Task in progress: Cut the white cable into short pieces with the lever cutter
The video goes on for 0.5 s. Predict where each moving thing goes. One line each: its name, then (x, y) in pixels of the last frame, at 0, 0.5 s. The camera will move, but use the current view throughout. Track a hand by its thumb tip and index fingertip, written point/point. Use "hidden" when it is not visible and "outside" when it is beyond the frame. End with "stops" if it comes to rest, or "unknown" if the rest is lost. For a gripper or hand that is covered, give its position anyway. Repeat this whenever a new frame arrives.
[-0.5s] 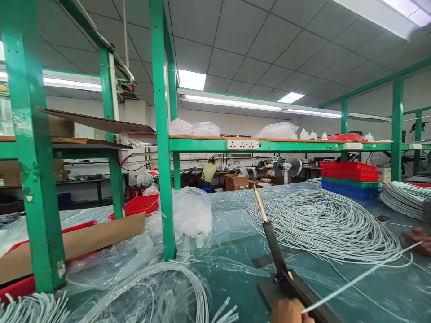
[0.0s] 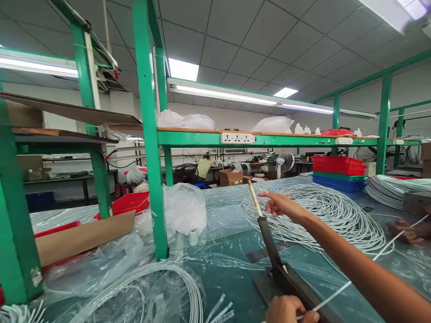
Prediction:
right hand: (264, 195)/(259, 202) (262, 180)/(256, 192)

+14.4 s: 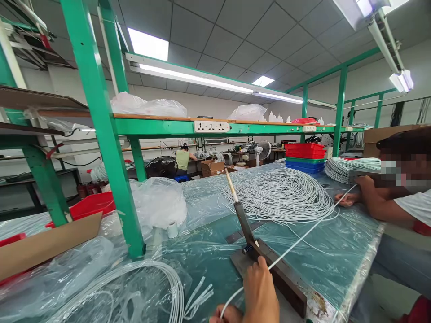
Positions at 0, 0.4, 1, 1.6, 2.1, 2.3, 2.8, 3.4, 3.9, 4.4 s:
white cable: (279, 258) (288, 261) (280, 260) (278, 267) (281, 269) (283, 269) (280, 267) (278, 268) (279, 268) (256, 247)
cutter lever with blade and brass-coloured handle: (238, 203) (238, 203) (241, 201) (295, 248) (297, 249) (297, 250) (299, 253) (300, 255) (302, 260) (290, 240)
left hand: (263, 274)/(266, 266) (273, 271)/(276, 292) (262, 275)/(266, 277) (269, 272)/(273, 277) (275, 268)/(277, 282) (279, 268)/(275, 282) (279, 265)/(272, 279) (275, 266)/(270, 277) (274, 265)/(270, 276) (260, 243)/(260, 254)

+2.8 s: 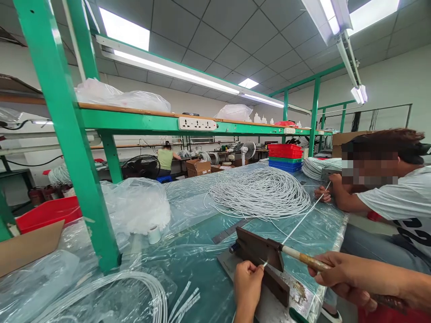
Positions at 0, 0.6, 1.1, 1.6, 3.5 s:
white cable: (265, 264) (264, 265) (265, 265) (243, 246) (258, 227)
cutter lever with blade and brass-coloured handle: (283, 249) (284, 250) (286, 254) (275, 236) (225, 203)
left hand: (265, 262)/(258, 277) (261, 263)/(257, 275) (261, 262)/(256, 274) (247, 242)/(247, 254) (179, 257)/(184, 255)
right hand: (316, 279)/(316, 274) (320, 285)/(314, 277) (327, 291)/(313, 281) (307, 231)/(292, 235) (339, 180)/(348, 188)

